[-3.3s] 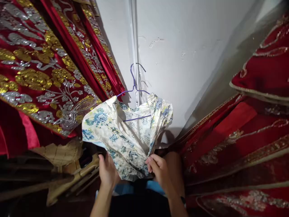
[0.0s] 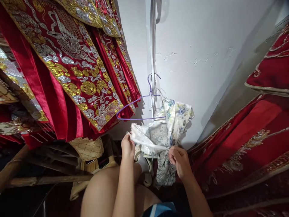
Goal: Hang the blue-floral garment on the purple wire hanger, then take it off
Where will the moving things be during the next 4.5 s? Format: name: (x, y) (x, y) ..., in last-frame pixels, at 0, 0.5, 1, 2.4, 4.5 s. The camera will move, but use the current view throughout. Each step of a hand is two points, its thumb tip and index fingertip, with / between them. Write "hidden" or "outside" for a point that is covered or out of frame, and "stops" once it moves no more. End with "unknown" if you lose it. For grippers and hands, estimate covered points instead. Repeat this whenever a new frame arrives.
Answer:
blue-floral white garment: (165, 137) (172, 180) (163, 175) (145, 139) hidden
left hand: (131, 132)/(131, 133) (170, 160)/(176, 170) (159, 156)/(169, 154) (121, 132)/(121, 131) unknown
right hand: (169, 152)/(171, 161) (177, 156)/(176, 168) unknown

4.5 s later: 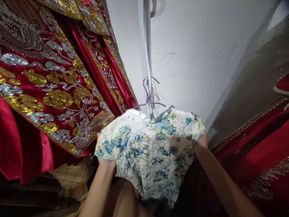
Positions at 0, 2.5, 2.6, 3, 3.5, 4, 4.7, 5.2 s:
blue-floral white garment: hidden (152, 155) (146, 154) (140, 151) (143, 151) (162, 144) (153, 139) (156, 140)

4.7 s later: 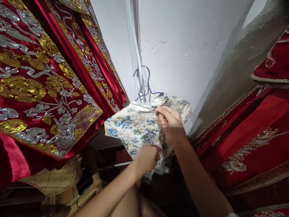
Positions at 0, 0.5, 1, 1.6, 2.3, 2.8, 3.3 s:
blue-floral white garment: (147, 131) (150, 132) (148, 138) (178, 187) (158, 160) (138, 140) (148, 146)
left hand: (155, 153)/(160, 154) (130, 103)/(133, 107) unknown
right hand: (158, 107)/(157, 112) (149, 124)/(153, 129) (154, 162)/(158, 168) (171, 165)/(166, 170) (183, 124)/(174, 115) (164, 118)/(167, 121) (174, 127)/(179, 128)

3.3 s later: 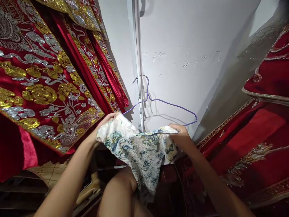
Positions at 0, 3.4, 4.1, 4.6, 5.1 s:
blue-floral white garment: (142, 151) (141, 157) (139, 154) (142, 148) (149, 143)
purple wire hanger: (148, 101) (136, 103) stops
right hand: (169, 134)/(173, 136) (155, 169)/(158, 178) (153, 171)/(153, 176) (155, 171)/(161, 185) (143, 163)/(146, 172)

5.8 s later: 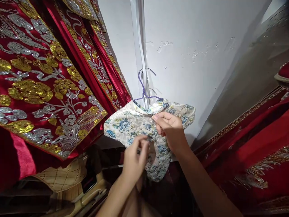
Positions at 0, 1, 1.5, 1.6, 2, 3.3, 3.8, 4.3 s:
blue-floral white garment: (149, 133) (158, 141) (172, 175) (174, 183) (171, 184) (151, 153) (157, 152) (164, 153)
left hand: (148, 144)/(150, 140) (117, 140)/(116, 138) (177, 175)/(178, 182) (177, 181)/(181, 176) (159, 185)/(154, 186) (125, 113)/(123, 116) (111, 109)/(113, 110) (113, 119)/(116, 118)
right hand: (152, 116)/(153, 122) (155, 155)/(160, 161) unknown

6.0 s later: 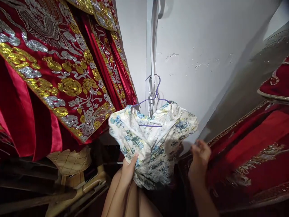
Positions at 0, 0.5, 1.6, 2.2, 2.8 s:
blue-floral white garment: (153, 145) (144, 144) (149, 137) (158, 140) (148, 133)
left hand: (138, 154)/(135, 149) (138, 159)/(137, 153) (150, 176)/(157, 169) (157, 117)/(158, 116) (111, 101)/(116, 105)
right hand: (192, 145)/(196, 142) (145, 155)/(145, 160) (161, 121)/(160, 128) (164, 117)/(161, 125) (159, 137)/(161, 146)

